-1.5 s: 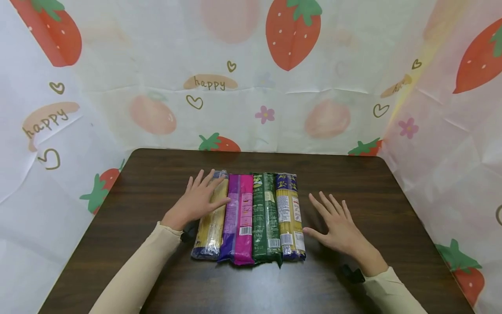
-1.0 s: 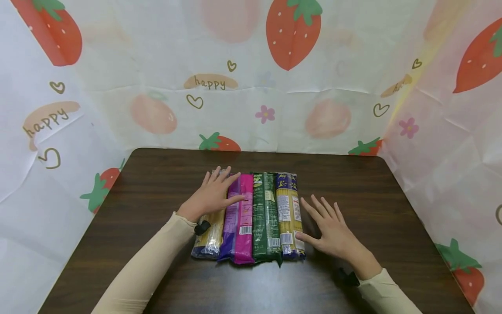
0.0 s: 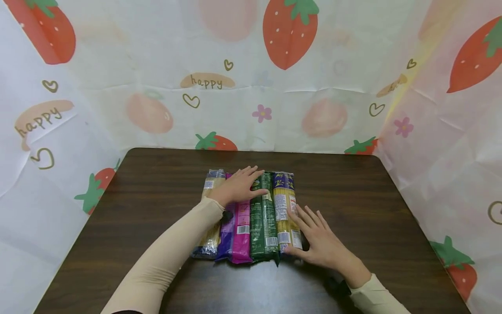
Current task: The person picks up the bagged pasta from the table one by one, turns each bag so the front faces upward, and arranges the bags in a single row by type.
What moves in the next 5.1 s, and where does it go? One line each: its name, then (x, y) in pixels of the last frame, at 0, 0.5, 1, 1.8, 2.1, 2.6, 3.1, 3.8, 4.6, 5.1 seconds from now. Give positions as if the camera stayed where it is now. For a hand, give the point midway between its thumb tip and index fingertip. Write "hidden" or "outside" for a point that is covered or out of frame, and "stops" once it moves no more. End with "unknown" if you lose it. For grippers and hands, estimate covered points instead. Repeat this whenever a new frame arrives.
yellow pasta bag with blue ends: (286, 214) (286, 214) (286, 214) (286, 214) (287, 213) (288, 212) (290, 209) (284, 201) (281, 197) (278, 195)
left hand: (262, 179) (272, 178) (276, 178) (277, 181) (277, 181) (273, 177) (274, 177) (266, 172) (259, 168) (254, 165)
right hand: (281, 223) (281, 226) (278, 229) (278, 228) (280, 228) (283, 227) (285, 223) (287, 216) (287, 207) (286, 208)

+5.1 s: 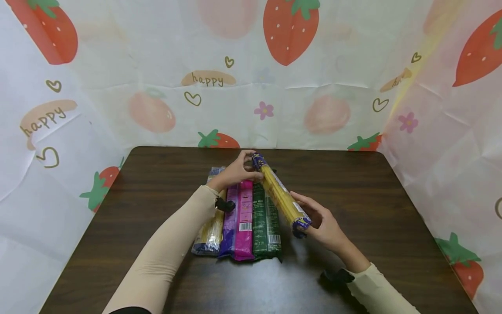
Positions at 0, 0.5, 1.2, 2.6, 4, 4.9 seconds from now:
yellow pasta bag with blue ends: (280, 193) (277, 193) (277, 191) (276, 194) (300, 193) (305, 193)
left hand: (256, 163) (255, 163) (253, 159) (257, 163) (283, 166) (289, 171)
right hand: (287, 205) (283, 207) (287, 200) (280, 213) (302, 208) (306, 207)

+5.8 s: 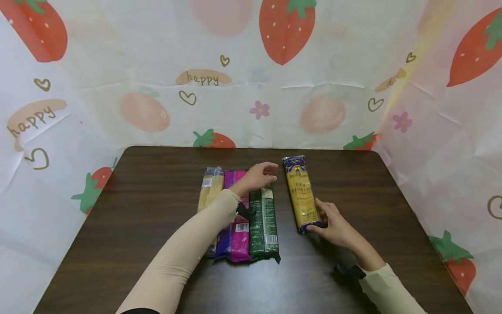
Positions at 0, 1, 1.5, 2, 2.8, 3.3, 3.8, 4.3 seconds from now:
green pasta bag with red label: (263, 214) (263, 214) (263, 214) (263, 214) (265, 212) (267, 212) (269, 208) (268, 205)
left hand: (272, 170) (255, 175) (255, 175) (256, 177) (257, 176) (257, 172) (248, 168) (248, 170)
right hand: (304, 208) (265, 223) (258, 227) (258, 228) (264, 226) (269, 224) (273, 221) (273, 218)

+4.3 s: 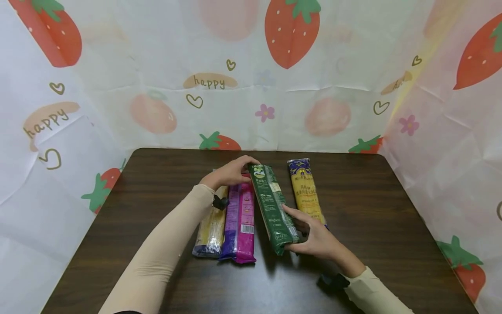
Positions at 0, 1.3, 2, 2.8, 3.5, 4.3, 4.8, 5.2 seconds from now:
green pasta bag with red label: (273, 206) (274, 195) (274, 191) (274, 191) (272, 192) (274, 189) (271, 192) (270, 193)
left hand: (253, 172) (254, 165) (248, 161) (251, 162) (248, 162) stops
right hand: (278, 220) (282, 211) (284, 202) (284, 205) (280, 209) (282, 203) (279, 206) (279, 209)

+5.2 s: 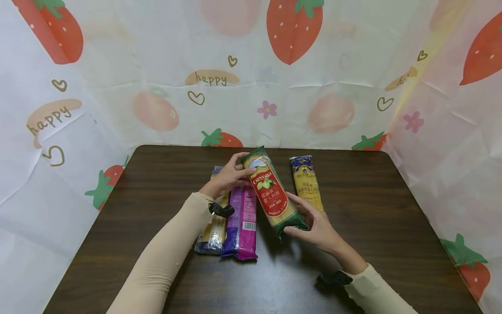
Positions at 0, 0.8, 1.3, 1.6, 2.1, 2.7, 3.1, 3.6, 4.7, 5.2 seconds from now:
left hand: (248, 161) (257, 159) (265, 161) (269, 165) (270, 167) (270, 167) (270, 167) (270, 172) (239, 176) (240, 179)
right hand: (281, 207) (279, 210) (279, 208) (279, 208) (279, 209) (279, 207) (279, 208) (279, 211) (245, 224) (238, 228)

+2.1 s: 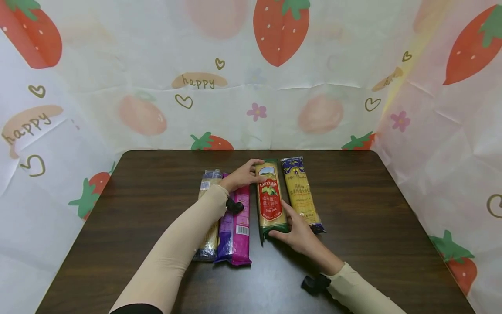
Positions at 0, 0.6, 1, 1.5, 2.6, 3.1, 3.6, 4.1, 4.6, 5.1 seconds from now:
left hand: (261, 169) (261, 169) (262, 169) (261, 174) (230, 179) stops
right hand: (271, 211) (271, 210) (271, 211) (271, 214) (237, 228) (230, 233) (231, 237) (232, 234) (235, 232) (241, 230)

